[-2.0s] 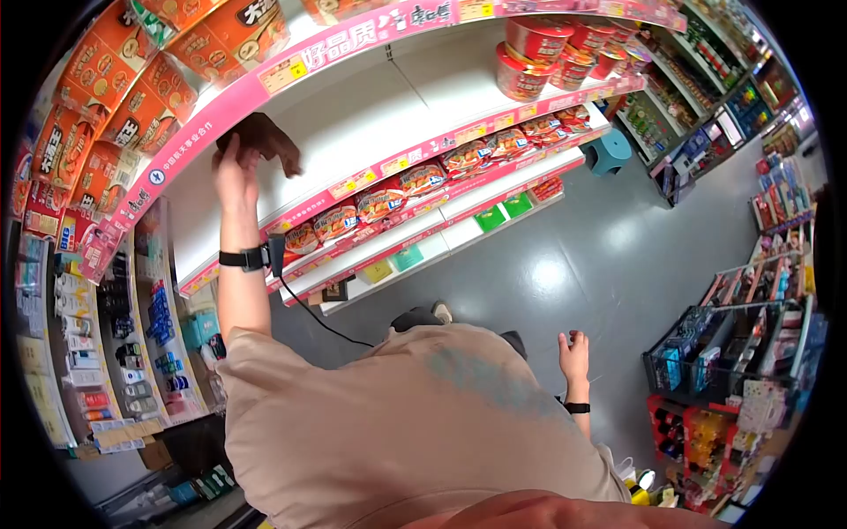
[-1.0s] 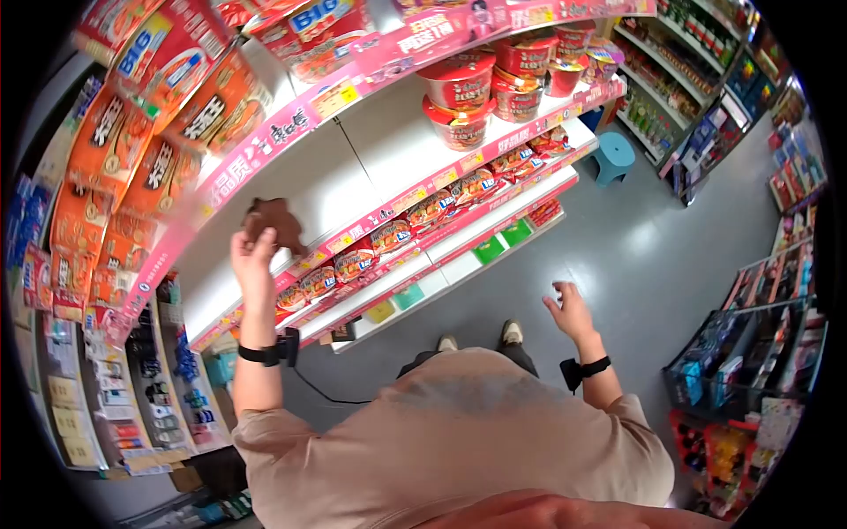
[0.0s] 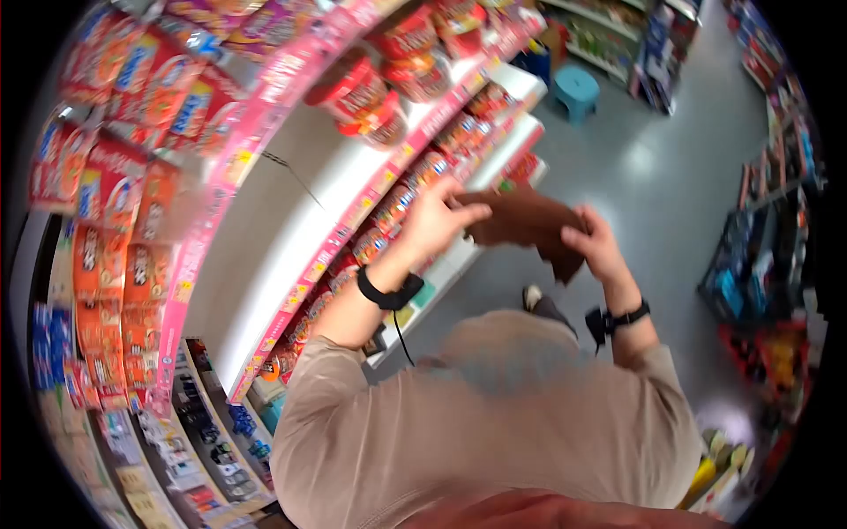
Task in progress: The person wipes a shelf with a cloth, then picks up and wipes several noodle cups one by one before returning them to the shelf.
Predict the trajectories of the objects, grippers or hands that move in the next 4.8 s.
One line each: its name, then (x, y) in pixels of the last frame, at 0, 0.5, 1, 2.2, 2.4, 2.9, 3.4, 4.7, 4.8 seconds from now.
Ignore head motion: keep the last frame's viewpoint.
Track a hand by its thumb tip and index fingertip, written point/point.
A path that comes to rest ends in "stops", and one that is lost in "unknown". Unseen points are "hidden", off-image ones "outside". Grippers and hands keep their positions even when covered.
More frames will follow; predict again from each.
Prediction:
brown cloth: (525, 222) (521, 213) (501, 202) (481, 221) (486, 214) (473, 233) (464, 226) (485, 242) (478, 232)
left hand: (482, 210)/(462, 206) (460, 188)/(464, 200) (432, 184)/(435, 188) (425, 195)/(437, 192) (438, 203)/(450, 199) (415, 205)/(431, 212) (395, 224)/(443, 222) (469, 199)/(488, 197) (465, 205)/(482, 201)
right hand: (563, 230)/(567, 219) (559, 194)/(556, 192) (551, 218)/(554, 196) (507, 197)/(506, 170) (510, 198)/(509, 166) (537, 192)/(541, 152) (518, 183)/(521, 132) (526, 189)/(501, 213) (514, 199)/(486, 217)

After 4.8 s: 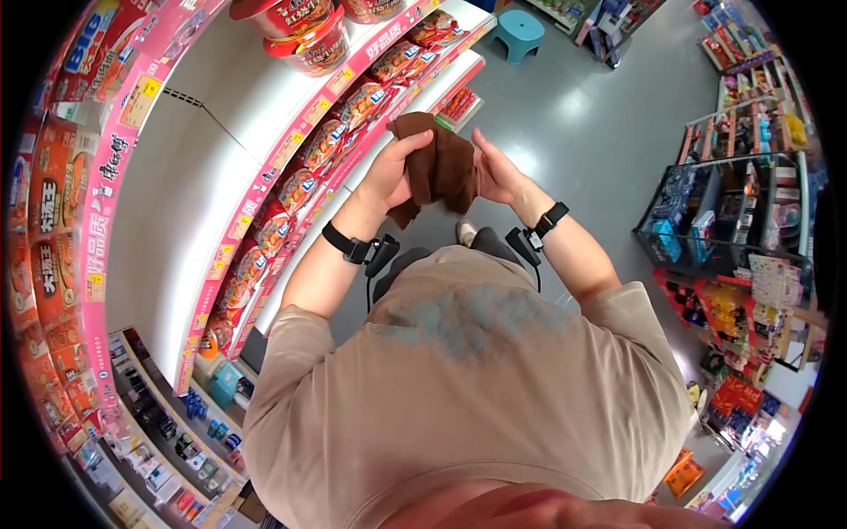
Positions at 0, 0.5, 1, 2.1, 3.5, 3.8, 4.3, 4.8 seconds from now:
brown cloth: (435, 165) (433, 143) (430, 114) (382, 114) (242, 173) (219, 195) (218, 194) (250, 149)
left hand: (427, 133)/(445, 130) (369, 147)/(367, 139) (343, 127)/(325, 94) (256, 140)/(248, 136) (183, 229)/(187, 226) (166, 245)/(166, 229) (199, 251)/(195, 230) (210, 123)/(214, 127)
right hand: (476, 130)/(439, 149) (514, 92)/(511, 88) (527, 87)/(522, 60) (520, 74)/(518, 51) (236, 249)/(213, 225) (221, 276)/(198, 238) (230, 233)/(219, 225) (260, 114)/(274, 92)

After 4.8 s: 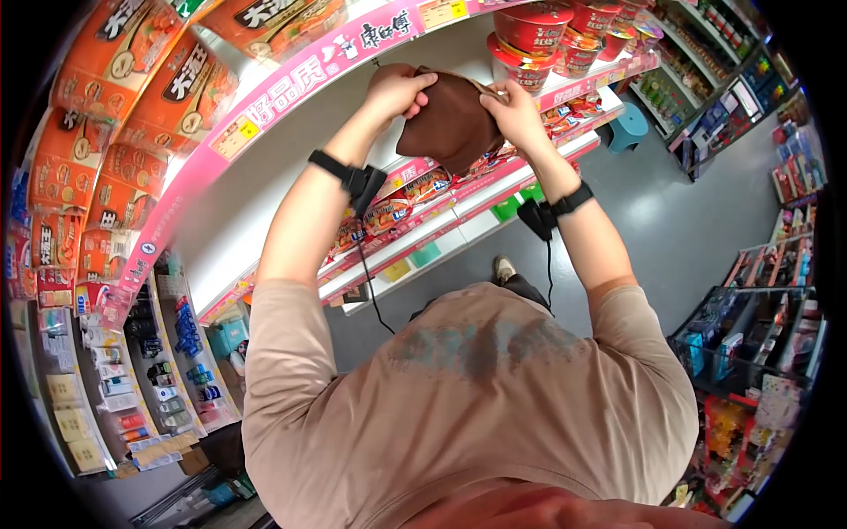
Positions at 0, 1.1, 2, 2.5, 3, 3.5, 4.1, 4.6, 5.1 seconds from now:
brown cloth: (451, 122) (460, 128) (464, 151) (528, 190) (641, 199) (682, 227) (666, 205) (703, 182) (727, 207)
left hand: (434, 78)/(426, 84) (403, 113)/(392, 117) (405, 160)/(405, 138) (485, 173)/(493, 148) (604, 173)/(594, 123) (687, 203)/(682, 200) (664, 170)/(682, 174) (567, 46)/(504, 5) (574, 64)/(509, 20)
right hand: (478, 99)/(489, 88) (485, 158)/(493, 161) (515, 169)/(503, 121) (581, 182)/(572, 165) (681, 198)/(691, 169) (719, 233)/(701, 218) (673, 204)/(638, 180) (720, 184)/(708, 162) (737, 211)/(735, 192)

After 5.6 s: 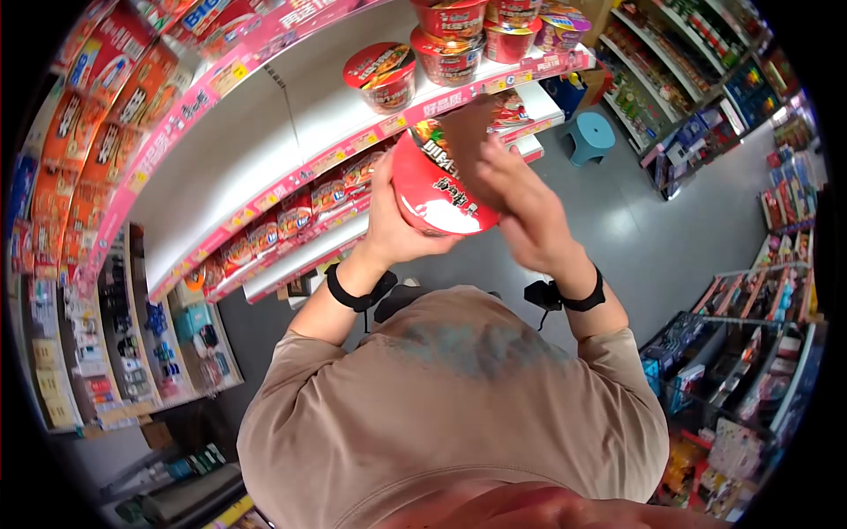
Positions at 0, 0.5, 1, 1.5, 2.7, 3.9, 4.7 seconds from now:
brown cloth: (474, 143) (402, 189) (421, 164) (470, 147) (527, 176) (459, 204) (536, 196)
red noodle cup: (446, 179) (436, 242) (445, 224) (460, 209) (464, 171) (369, 157) (308, 100)
left hand: (458, 234)/(403, 148) (448, 284)/(390, 213) (463, 260)/(412, 189) (486, 254)/(425, 178) (503, 202)/(426, 164) (395, 187)/(319, 145) (341, 112)/(300, 68)
right hand: (513, 213)/(485, 169) (454, 237)/(420, 198) (463, 217)/(439, 174) (496, 202)/(485, 163) (538, 177)/(525, 156) (483, 171)/(452, 174) (567, 175)/(542, 167)

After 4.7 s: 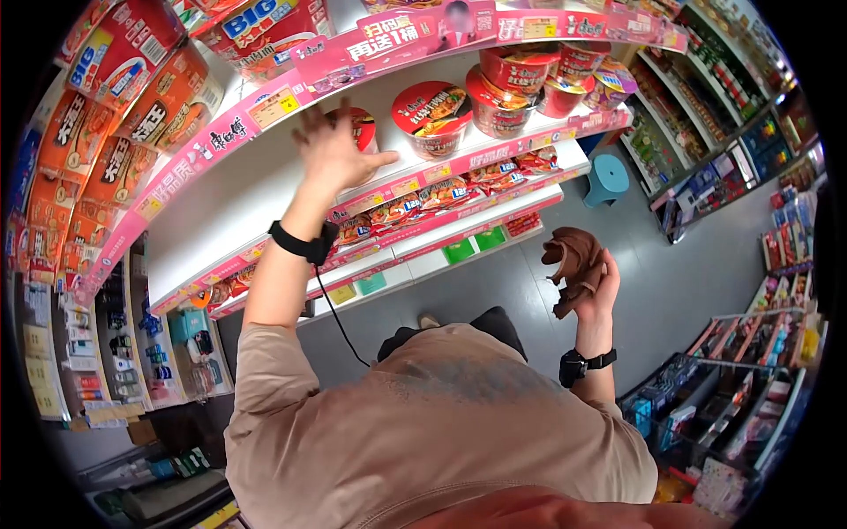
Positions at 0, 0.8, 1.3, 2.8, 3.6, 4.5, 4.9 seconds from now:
brown cloth: (574, 266) (626, 235) (629, 215) (414, 265) (397, 287) (409, 311) (425, 318)
red noodle cup: (433, 119) (433, 114) (490, 170) (427, 311) (376, 331) (346, 318) (353, 319)
left hand: (390, 159)/(348, 100) (466, 132)/(400, 114) (524, 212)/(439, 173) (451, 335)/(400, 280) (410, 349)/(347, 304) (363, 346)/(325, 303) (388, 340)/(328, 300)
right hand: (606, 249)/(583, 237) (659, 219)/(629, 209) (660, 213)/(630, 195) (429, 278)/(420, 245) (391, 280)/(382, 251) (395, 268)/(366, 266) (419, 269)/(376, 293)

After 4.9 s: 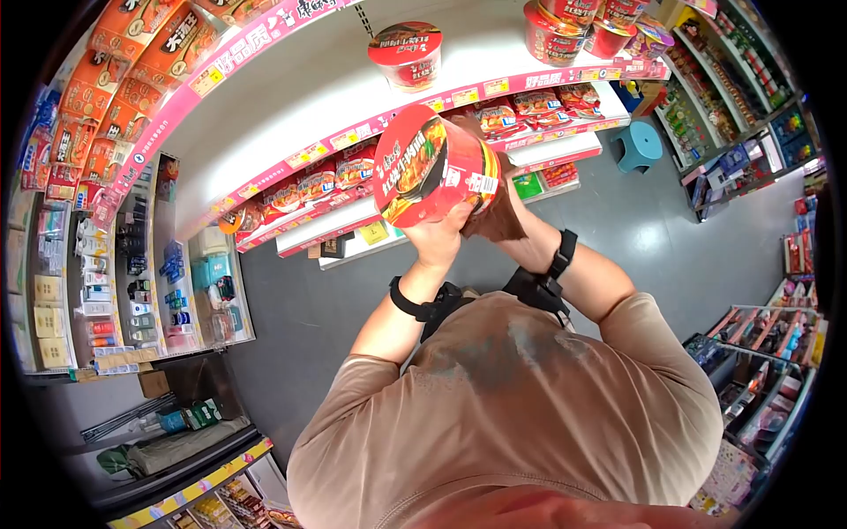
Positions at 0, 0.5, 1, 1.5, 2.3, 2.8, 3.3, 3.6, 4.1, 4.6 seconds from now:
brown cloth: (495, 198) (515, 159) (583, 128) (574, 102) (611, 97) (665, 142) (698, 188) (704, 186) (652, 77) (467, 162)
red noodle cup: (406, 56) (406, 56) (406, 56) (406, 56) (319, 107) stops
red noodle cup: (434, 168) (385, 93) (391, 25) (398, 32) (285, 86) stops
red noodle cup: (569, 8) (569, 8) (569, 8) (569, 8) (569, 8) (569, 8) (568, 2) (569, 1) (603, 97) (444, 165)
left hand: (466, 200)/(399, 165) (430, 115)/(335, 111) (427, 31)/(349, 22) (443, 48)/(368, 33) (325, 100)/(263, 118) (565, 63)/outside (601, 17)/outside (601, 16)/outside (611, 128)/(598, 54) (481, 199)/(424, 133)
right hand: (491, 147)/(446, 168) (520, 133)/(498, 126) (590, 112)/(575, 105) (576, 83)/(558, 82) (627, 92)/(614, 80) (693, 142)/(672, 118) (724, 193)/(707, 169) (728, 186)/(709, 162) (642, 112)/(638, 97) (481, 187)/(461, 162)

